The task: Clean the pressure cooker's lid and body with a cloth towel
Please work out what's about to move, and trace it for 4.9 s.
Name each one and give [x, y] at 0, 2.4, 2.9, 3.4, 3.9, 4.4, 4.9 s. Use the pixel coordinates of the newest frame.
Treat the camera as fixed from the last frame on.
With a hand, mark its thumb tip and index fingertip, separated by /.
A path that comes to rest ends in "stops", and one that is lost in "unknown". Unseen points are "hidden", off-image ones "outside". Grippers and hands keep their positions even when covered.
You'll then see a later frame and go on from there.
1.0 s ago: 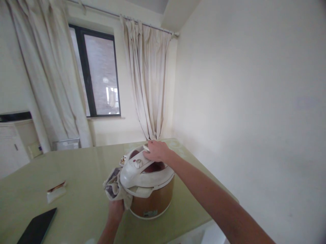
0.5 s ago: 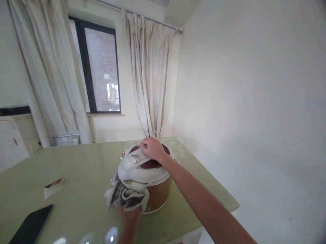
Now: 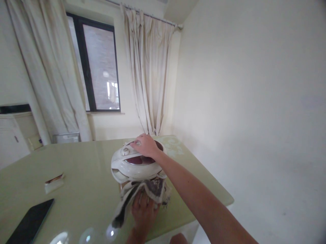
patterned cream cloth towel: [143, 192] hidden [134, 194] [140, 169] [154, 173] [144, 172] [157, 174]
right hand: [129, 144]/[134, 145] [135, 144]/[138, 144] [136, 141]/[138, 144] [136, 140]/[137, 143] [138, 137]/[139, 141] [140, 138]/[140, 142] [141, 138]/[138, 141]

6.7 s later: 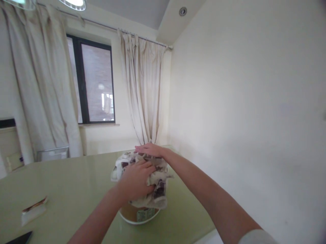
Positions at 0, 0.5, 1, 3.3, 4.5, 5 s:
patterned cream cloth towel: [149, 180] hidden hidden [129, 212] hidden hidden
right hand: [136, 150]/[133, 153] [135, 163]/[135, 153] [135, 161]/[136, 153] [137, 155]/[135, 153] [138, 152]/[138, 155] [135, 152]/[140, 154]

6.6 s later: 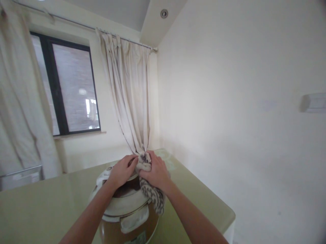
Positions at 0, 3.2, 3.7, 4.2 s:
patterned cream cloth towel: [150, 182] [164, 193] hidden hidden
right hand: [141, 171]/[145, 154] [161, 172]/[160, 167] unknown

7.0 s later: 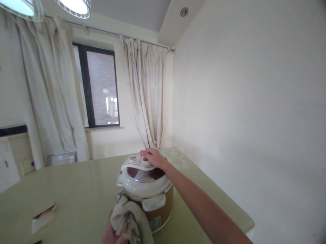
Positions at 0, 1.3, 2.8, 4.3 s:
patterned cream cloth towel: [130, 218] [153, 223] [144, 205] [132, 165]
left hand: [134, 213]/[125, 193] [156, 243]/[153, 203] [148, 184]/[150, 169] [141, 149]/[138, 148]
right hand: [139, 151]/[141, 158] [141, 151]/[141, 156] [146, 144]/[142, 152] [142, 149]/[145, 148]

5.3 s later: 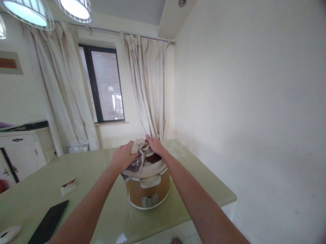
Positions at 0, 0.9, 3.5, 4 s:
patterned cream cloth towel: [137, 159] [145, 186] [115, 174] [117, 171]
left hand: [137, 150]/[134, 148] [150, 196]/[148, 181] [121, 160]/[119, 157] [118, 155]/[118, 150]
right hand: [145, 134]/[143, 143] [145, 136]/[143, 143] [140, 139]/[144, 146] [144, 136]/[143, 142]

